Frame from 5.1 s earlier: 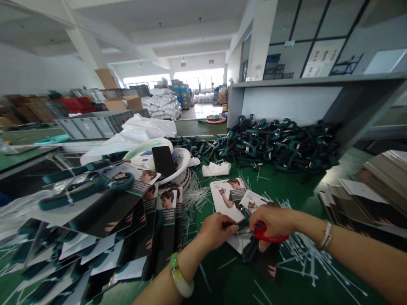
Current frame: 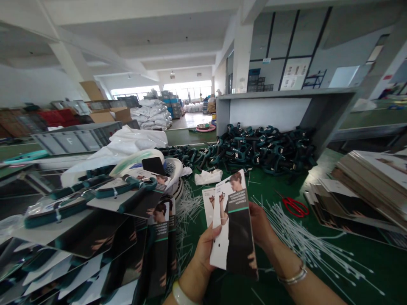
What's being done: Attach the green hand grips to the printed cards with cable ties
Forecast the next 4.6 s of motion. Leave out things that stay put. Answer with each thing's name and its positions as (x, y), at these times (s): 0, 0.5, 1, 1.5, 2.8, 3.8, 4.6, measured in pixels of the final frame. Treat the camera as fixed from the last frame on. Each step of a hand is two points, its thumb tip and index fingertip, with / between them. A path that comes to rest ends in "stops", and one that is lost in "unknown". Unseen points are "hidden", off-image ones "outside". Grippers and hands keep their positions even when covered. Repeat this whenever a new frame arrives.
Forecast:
printed card: (234, 223) (213, 221) (229, 222) (240, 218) (227, 214) (230, 210) (223, 196)
white cable tie: hidden hidden hidden hidden (269, 226) (261, 227) (235, 222)
white cable tie: hidden (221, 211) hidden hidden hidden hidden (224, 198)
left hand: (223, 227)/(229, 219) (215, 223)/(215, 225) unknown
right hand: (233, 206)/(230, 205) (225, 212)/(219, 217) (224, 208)/(220, 208) unknown

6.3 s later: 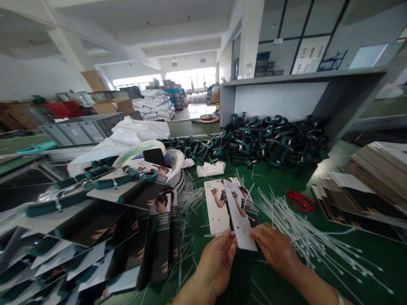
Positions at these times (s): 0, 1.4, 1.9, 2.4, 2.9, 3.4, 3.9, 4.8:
printed card: (243, 214) (254, 199) (250, 199) (236, 208) (227, 197) (236, 202) (233, 203) (232, 205)
green hand grip: hidden hidden hidden hidden hidden hidden (249, 163) (230, 194)
white cable tie: (237, 230) (252, 207) (250, 207) (233, 213) hidden hidden hidden hidden
left hand: (230, 230)/(230, 231) (249, 201)/(249, 205) (249, 200)/(247, 204) (232, 211)/(230, 211) (211, 208)/(208, 200) (223, 216)/(216, 199) (224, 217)/(218, 199) (219, 214)/(216, 198)
right hand: (258, 234)/(249, 232) (268, 213)/(264, 210) (264, 218)/(260, 209) (242, 230)/(239, 219) (221, 221)/(221, 213) (245, 166)/(246, 163) (244, 163)/(246, 162) (233, 197)/(238, 195)

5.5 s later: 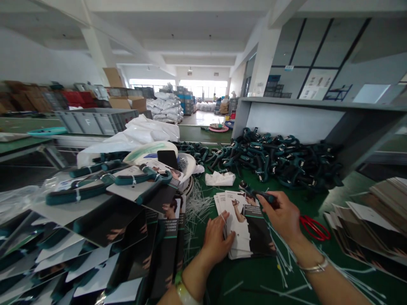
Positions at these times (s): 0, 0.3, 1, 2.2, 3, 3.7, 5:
printed card: (246, 222) (245, 222) (246, 225) (249, 232) (249, 232) (250, 231) (248, 227)
green hand grip: (259, 196) (242, 218) (241, 223) (245, 225) (246, 225) (246, 224) (244, 218)
left hand: (231, 234)/(229, 215) (227, 225)/(226, 211) (244, 203)/(242, 198) (248, 217)/(249, 219) (247, 218)/(250, 220) (246, 218)/(249, 218) (246, 217)/(242, 215)
right hand: (259, 199)/(264, 196) (243, 231)/(246, 227) (253, 229)/(248, 229) (249, 223)/(247, 227) (248, 223)/(248, 230) (249, 222)/(248, 224) (252, 230)/(246, 233)

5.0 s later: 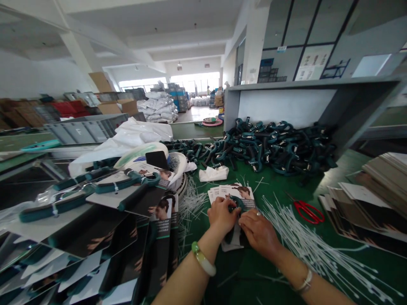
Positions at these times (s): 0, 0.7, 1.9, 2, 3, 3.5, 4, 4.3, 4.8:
red-handled scissors: (307, 211) (307, 211) (307, 211) (307, 211) (307, 211) (307, 211) (307, 211) (303, 208) (287, 216)
printed card: (240, 219) (240, 218) (239, 217) (240, 217) (237, 213) (247, 217) (252, 216) (252, 223) (252, 223)
green hand grip: (237, 210) (234, 213) (232, 213) (233, 212) (235, 209) (243, 213) (247, 212) stops
white cable tie: hidden (222, 216) (226, 218) (227, 217) (233, 215) (230, 222) (237, 217) (235, 219) (241, 216)
white cable tie: (240, 215) hidden hidden hidden hidden (251, 224) (252, 224) hidden hidden
left hand: (238, 209)/(236, 207) (218, 216)/(221, 213) (222, 221)/(226, 223) (222, 222)/(227, 222) (228, 225)/(229, 219) (222, 224)/(221, 220) (229, 219)/(226, 219) (230, 222)/(226, 218) (242, 221)/(241, 223)
right hand: (243, 222)/(239, 225) (240, 231)/(235, 226) (231, 220)/(228, 220) (230, 221)/(227, 221) (240, 209)/(239, 209) (238, 234)/(232, 236) (237, 235)/(235, 238) (300, 209)/(299, 208) (294, 227)/(285, 211)

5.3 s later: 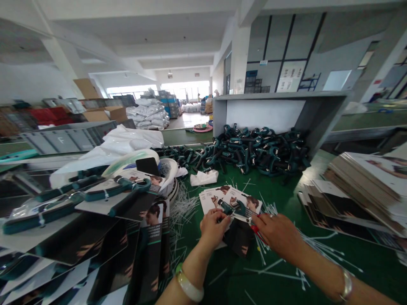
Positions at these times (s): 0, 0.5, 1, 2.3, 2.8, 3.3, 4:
red-handled scissors: (254, 224) (250, 225) (255, 232) hidden hidden hidden hidden
printed card with green grip attached: (120, 198) (120, 198) (120, 198) (120, 198) (120, 198) (120, 198) (158, 232)
printed card: (238, 220) (239, 221) (239, 223) (233, 220) (77, 196) (54, 212) (85, 201)
green hand grip: (235, 213) (235, 213) (235, 217) (230, 215) (58, 188) (37, 205) (71, 202)
white cable tie: (231, 216) (231, 216) (218, 220) hidden hidden hidden hidden
left hand: (228, 217)/(228, 220) (229, 218)/(229, 221) (209, 207)/(207, 202) (217, 223)/(214, 216) outside outside (22, 208)/(31, 203)
right hand: (262, 226)/(253, 218) (258, 225)/(249, 220) (252, 240)/(251, 228) unknown

